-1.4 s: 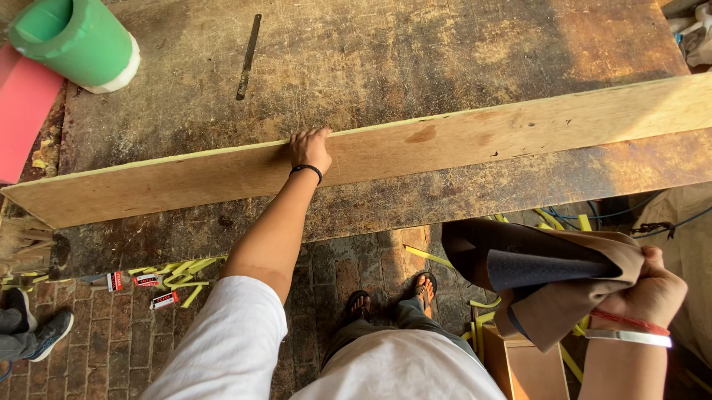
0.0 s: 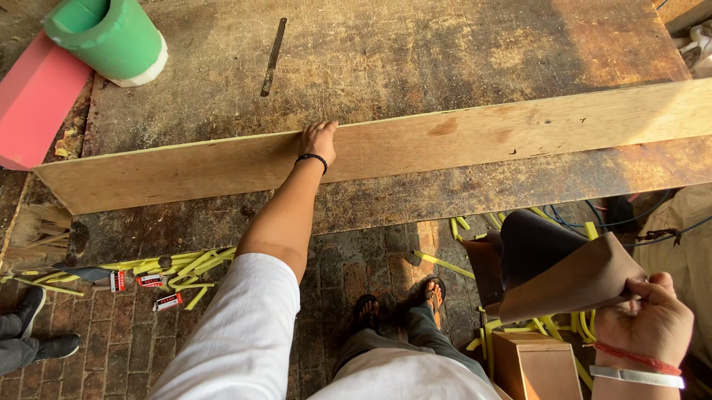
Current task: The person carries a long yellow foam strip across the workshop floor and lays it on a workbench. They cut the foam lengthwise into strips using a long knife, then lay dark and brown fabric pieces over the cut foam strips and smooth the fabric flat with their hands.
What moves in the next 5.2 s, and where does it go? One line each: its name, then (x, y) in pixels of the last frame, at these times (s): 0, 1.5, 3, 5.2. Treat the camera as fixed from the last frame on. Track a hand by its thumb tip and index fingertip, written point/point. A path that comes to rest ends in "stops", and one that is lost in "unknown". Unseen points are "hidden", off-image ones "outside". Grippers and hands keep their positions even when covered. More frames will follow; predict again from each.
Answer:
long plywood board faced with yellow foam: (378, 148) (458, 222) (444, 176) (355, 189)
brown fabric with dark blue backing: (556, 272) (548, 279) outside (633, 91)
left hand: (324, 143)/(334, 121) (428, 232)/(415, 203) (397, 188)/(391, 182) (493, 231)/(485, 221)
right hand: (635, 282)/(653, 296) (608, 288)/(624, 289) outside unknown

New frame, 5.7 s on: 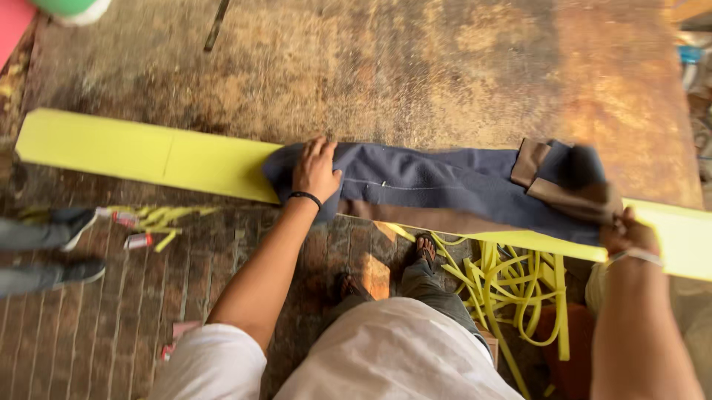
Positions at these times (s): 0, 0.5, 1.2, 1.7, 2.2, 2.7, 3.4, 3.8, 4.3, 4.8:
long plywood board faced with yellow foam: (261, 172) (261, 172) (257, 168) (243, 170) (699, 222) stops
brown fabric with dark blue backing: (445, 187) (437, 195) (433, 197) (401, 178) (387, 167) (447, 129) (412, 183) (420, 182) (427, 187) (448, 175)
left hand: (342, 164)/(338, 142) (352, 203)/(347, 203) (301, 199)/(258, 183) (265, 194)/(241, 194) (179, 126)/(180, 125) (177, 133)/(178, 129) (468, 239)/(472, 202) (473, 232)/(475, 206) (590, 228)/(565, 220) (618, 176)/(643, 178)
right hand: (632, 192)/(640, 185) (581, 233)/(586, 217) (555, 244)/(585, 239) (536, 201)/(568, 190) (594, 152)/(586, 146) (683, 186)/(693, 177) (647, 206)/(620, 179) (630, 198)/(642, 187) (593, 242)/(597, 240) (597, 254)/(598, 252)

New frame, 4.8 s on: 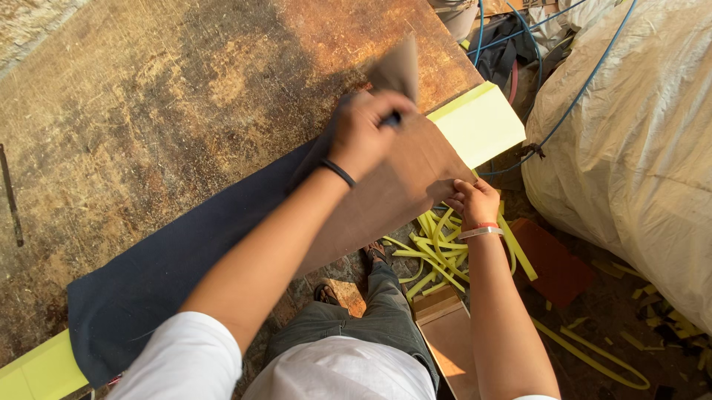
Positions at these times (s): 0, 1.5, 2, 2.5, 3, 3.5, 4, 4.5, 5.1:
brown fabric with dark blue backing: (261, 211) (286, 211) (280, 214) (263, 213) (252, 216) (253, 274) (328, 185) (328, 191) (250, 210)
left hand: (390, 123)/(405, 114) (276, 250)/(284, 234) (192, 305)/(172, 296) (125, 347)/(116, 343) (33, 380)/(30, 369) outside (171, 230)/(159, 226) (332, 242)/(332, 230) (282, 209)/(294, 203)
right hand: (458, 180)/(459, 177) (482, 173)/(485, 180) (488, 152)/(491, 153) (461, 168)/(463, 170) (486, 117)/(490, 123) outside/(464, 7) (490, 53)/(525, 60) (532, 104)/(536, 115) (337, 199)/(339, 180)

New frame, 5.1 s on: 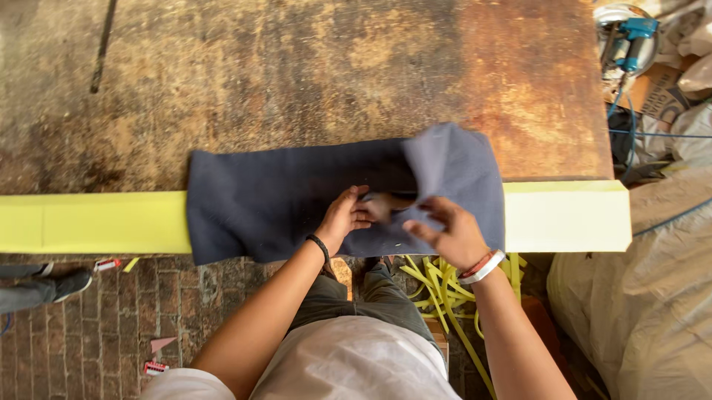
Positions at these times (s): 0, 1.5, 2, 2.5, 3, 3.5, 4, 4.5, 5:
brown fabric with dark blue backing: (334, 183) (366, 202) (361, 205) (325, 207) (325, 215) (309, 213) (309, 211) (319, 215) (313, 212)
left hand: (360, 196)/(367, 193) (252, 233)/(253, 236) (264, 242)/(258, 243) (251, 244)/(245, 244) (252, 245)/(244, 247) (265, 216)/(231, 207) (250, 234)/(230, 219) (267, 261)/(266, 255) (234, 201)/(216, 185)
right hand: (428, 219)/(436, 202) (457, 193)/(473, 187) (451, 199)/(473, 186) (259, 171)/(254, 161) (254, 170)/(251, 153) (255, 204)/(227, 198) (252, 210)/(228, 206) (251, 228)/(230, 223) (244, 198)/(236, 197)

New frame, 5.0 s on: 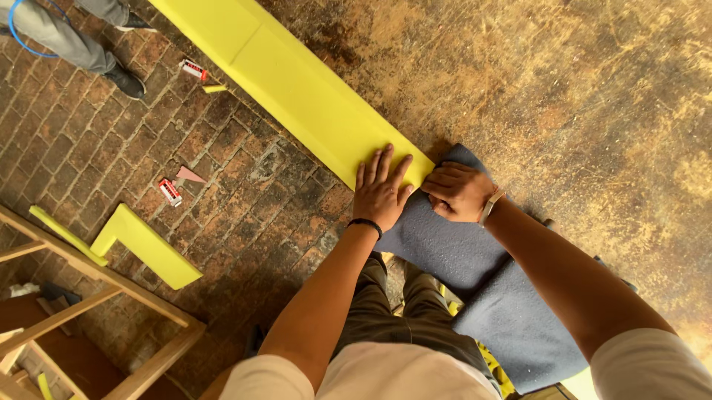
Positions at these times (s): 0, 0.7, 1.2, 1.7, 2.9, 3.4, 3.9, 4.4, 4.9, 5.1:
brown fabric with dark blue backing: (489, 278) (508, 273) (490, 281) (514, 258) (505, 281) (555, 336) (550, 308) (471, 256) (485, 264) (467, 257)
left hand: (410, 184)/(408, 154) (404, 183)/(409, 155) (404, 185)/(410, 155) (400, 186)/(410, 154) (544, 335)/(537, 324) (521, 317)/(522, 303) (450, 220)/(429, 195) (305, 86)/(307, 80) (294, 73)/(299, 76) (308, 118)/(316, 110)
right hand: (431, 199)/(424, 190) (409, 215)/(411, 196) (432, 191)/(429, 182) (379, 251)/(384, 235) (559, 353)/(581, 357) outside (533, 317)/(572, 313) (476, 249)/(544, 262) (449, 220)/(465, 220) (327, 158)/(338, 137)

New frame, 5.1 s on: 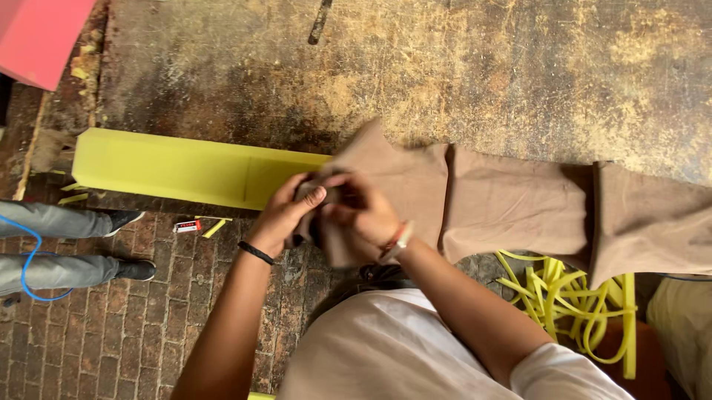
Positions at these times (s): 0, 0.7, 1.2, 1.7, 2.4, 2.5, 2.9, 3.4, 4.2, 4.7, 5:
brown fabric with dark blue backing: (506, 206) (402, 196) (346, 180) (353, 186) (345, 198) (348, 207) (349, 205) (363, 208) (413, 217) (416, 220) (414, 226)
left hand: (314, 191)/(314, 182) (147, 100)/(138, 99) outside (26, 122)/(21, 108) (56, 145)/(50, 138) (63, 151)/(56, 144) (155, 150)/(144, 131) (254, 151)/(251, 143) (347, 164)/(344, 156) (441, 181)/(441, 170) (438, 179)/(438, 171)
right hand: (347, 210)/(343, 189) (429, 199)/(468, 182) (390, 209)/(421, 189) (409, 232)/(406, 231) (410, 248)/(417, 250) (406, 252)/(414, 252) (373, 250)/(379, 254) (342, 252)/(341, 255) (421, 274)/(428, 272) (427, 220)/(454, 211) (425, 251)/(446, 242)

